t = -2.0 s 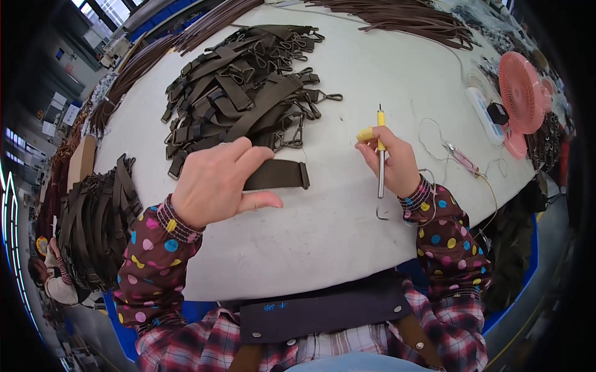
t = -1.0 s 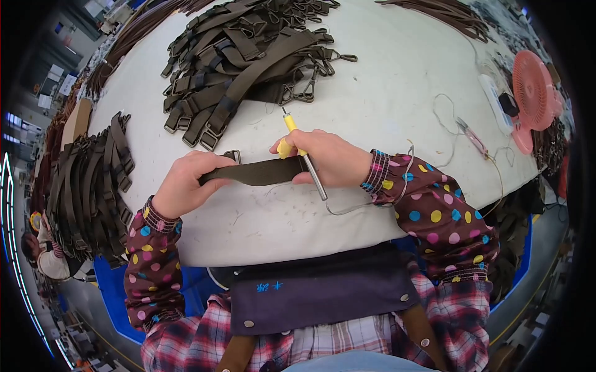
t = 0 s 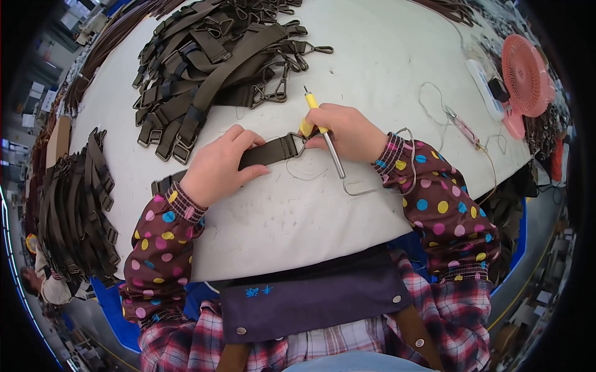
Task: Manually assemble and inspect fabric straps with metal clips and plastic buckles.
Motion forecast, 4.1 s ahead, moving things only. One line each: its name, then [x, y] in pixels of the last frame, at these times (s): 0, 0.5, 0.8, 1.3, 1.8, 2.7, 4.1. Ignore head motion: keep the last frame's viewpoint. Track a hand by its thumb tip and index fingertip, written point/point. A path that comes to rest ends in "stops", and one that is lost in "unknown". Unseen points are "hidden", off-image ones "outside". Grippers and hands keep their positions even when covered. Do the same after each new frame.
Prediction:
yellow and grey soldering iron: [325, 134] [351, 129] [328, 110] [326, 117] [324, 119] [325, 122] [319, 115]
olive strap with metal clip: [247, 159] [215, 179] [261, 160] [260, 161] [260, 160] [238, 176] [244, 174]
left hand: [263, 169]/[258, 141] [291, 166]/[284, 149] [277, 154]/[270, 153] unknown
right hand: [309, 145]/[311, 131] [320, 115]/[308, 110] [297, 123]/[297, 130] [289, 141]/[305, 139] [288, 142]/[306, 137] [287, 144]/[305, 136] [285, 134]/[303, 125]

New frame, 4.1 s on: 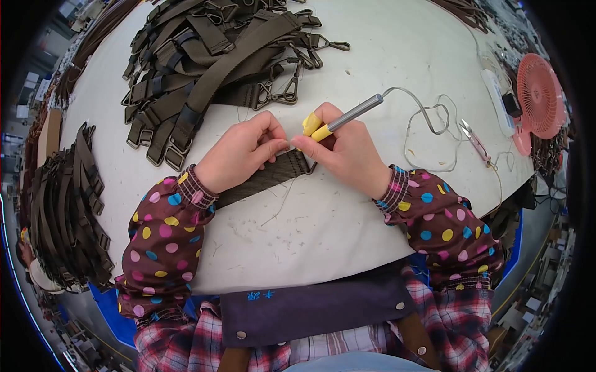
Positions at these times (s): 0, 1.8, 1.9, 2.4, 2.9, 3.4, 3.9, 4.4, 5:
yellow and grey soldering iron: [335, 123] [334, 127] [333, 127] [346, 157] [357, 165] [344, 137] stops
olive strap with metal clip: [247, 184] [246, 187] [245, 187] [244, 181] [251, 174] [265, 170] stops
left hand: [285, 143]/[277, 142] [282, 140]/[276, 141] [281, 139]/[277, 140] [227, 198]/[214, 179] [234, 199]/[233, 181] [282, 176]/[277, 168] [281, 166]/[273, 162] stops
right hand: [296, 142]/[316, 133] [292, 150]/[312, 137] [291, 149]/[311, 137] [329, 154]/[325, 142] [343, 154]/[336, 143] [308, 158]/[319, 149] stops

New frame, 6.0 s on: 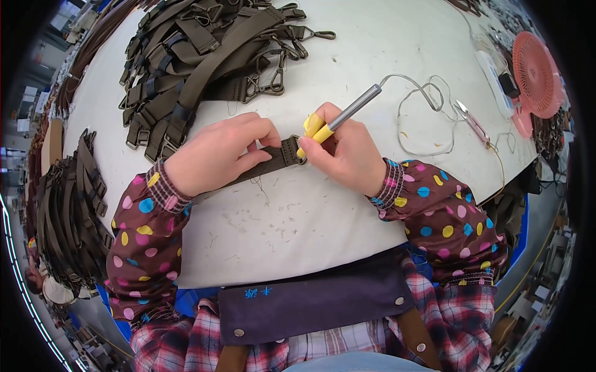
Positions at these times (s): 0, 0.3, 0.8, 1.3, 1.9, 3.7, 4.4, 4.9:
yellow and grey soldering iron: [338, 121] [337, 121] [335, 122] [335, 122] [332, 116] [334, 113] [359, 112] [382, 96]
olive strap with metal clip: [251, 167] [246, 173] [247, 172] [246, 172] [244, 168] [249, 166] [243, 208] [243, 208]
olive strap with metal clip: [210, 63] [210, 63] [210, 63] [210, 63] [210, 63] [210, 63] [224, 60] [232, 79]
left hand: [269, 160]/[268, 147] [282, 160]/[281, 150] [284, 155]/[282, 147] [284, 154]/[283, 145] [279, 135]/[271, 134] [280, 134]/[271, 130] [220, 89]/[208, 68] [218, 102]/[210, 71]
right hand: [303, 143]/[314, 134] [302, 144]/[313, 135] [302, 145]/[313, 136] [299, 145]/[315, 134] [294, 135]/[311, 123] [299, 128]/[313, 121] [320, 121]/[332, 115] [355, 76]/[354, 66]

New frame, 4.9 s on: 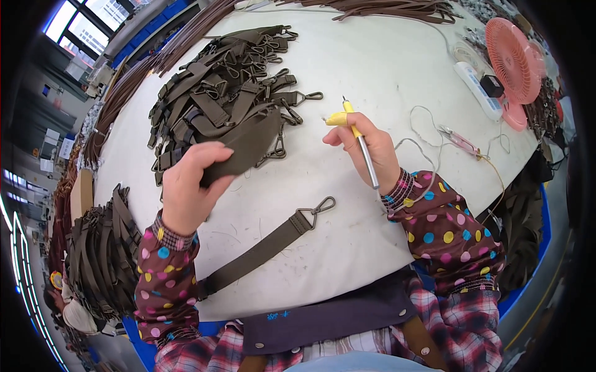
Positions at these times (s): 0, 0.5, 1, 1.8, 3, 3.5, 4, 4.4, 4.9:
yellow and grey soldering iron: [361, 143] [311, 179] [323, 184] [340, 153] [328, 176] stops
olive strap with metal clip: [240, 149] [247, 212] [251, 209] [274, 210] [272, 211] [272, 211] [255, 227] stops
left hand: [230, 171]/[220, 149] [233, 236]/[236, 221] [255, 242]/[255, 223] [291, 221]/[285, 194] [290, 211]/[284, 206] [289, 211]/[283, 206] [288, 212]/[292, 200] [294, 209]/[295, 200] [294, 208]/[295, 199]
right hand: [335, 132]/[334, 122] [294, 192]/[287, 177] [311, 198]/[310, 182] [311, 166]/[305, 166] [301, 198]/[312, 189] [302, 198]/[312, 189] [299, 198]/[312, 187] [296, 203]/[310, 189] [295, 205]/[311, 190]

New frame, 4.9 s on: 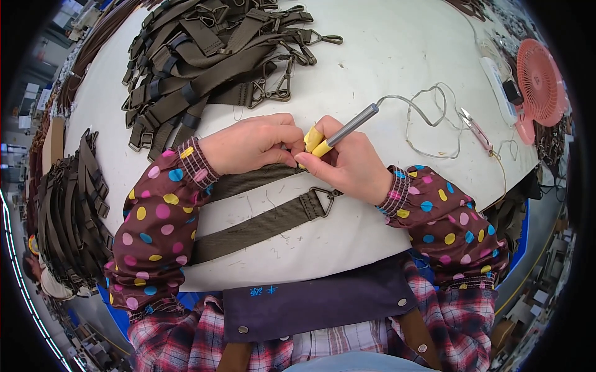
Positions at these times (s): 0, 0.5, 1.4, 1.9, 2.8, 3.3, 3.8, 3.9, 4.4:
yellow and grey soldering iron: [339, 135] [341, 120] [342, 121] [334, 121] [331, 121] [358, 141] [336, 151] [343, 150] [342, 121]
olive strap with metal clip: [244, 181] [252, 178] [273, 171] [278, 170] [267, 173] [255, 174] [249, 169] [249, 169] [261, 164]
left hand: [293, 164]/[295, 153] [289, 144]/[284, 143] [283, 153]/[275, 142] [278, 156]/[271, 152] [276, 149]/[270, 150] [244, 171]/[233, 150] [229, 193]/[232, 186] [235, 195]/[233, 181] [280, 173]/[275, 162]
right hand: [298, 161]/[318, 146] [300, 138]/[322, 126] [299, 138]/[319, 126] [296, 138]/[314, 128] [295, 139]/[312, 129] [315, 137]/[318, 123] [329, 149]/[322, 143] [318, 142]/[319, 131] [303, 139]/[312, 138]

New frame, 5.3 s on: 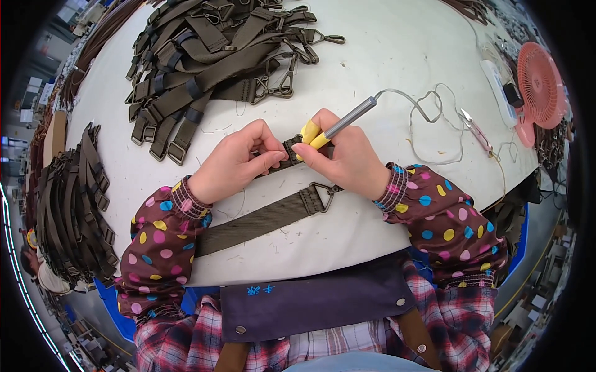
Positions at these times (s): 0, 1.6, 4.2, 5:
yellow and grey soldering iron: [335, 128] [335, 114] [334, 117] [353, 144]
left hand: [281, 154]/[271, 152] [280, 130]/[274, 131] [280, 135]/[277, 136] [261, 167]/[254, 151]
right hand: [297, 150]/[314, 139] [297, 127]/[316, 121] [295, 136]/[315, 122] [312, 140]/[314, 131]

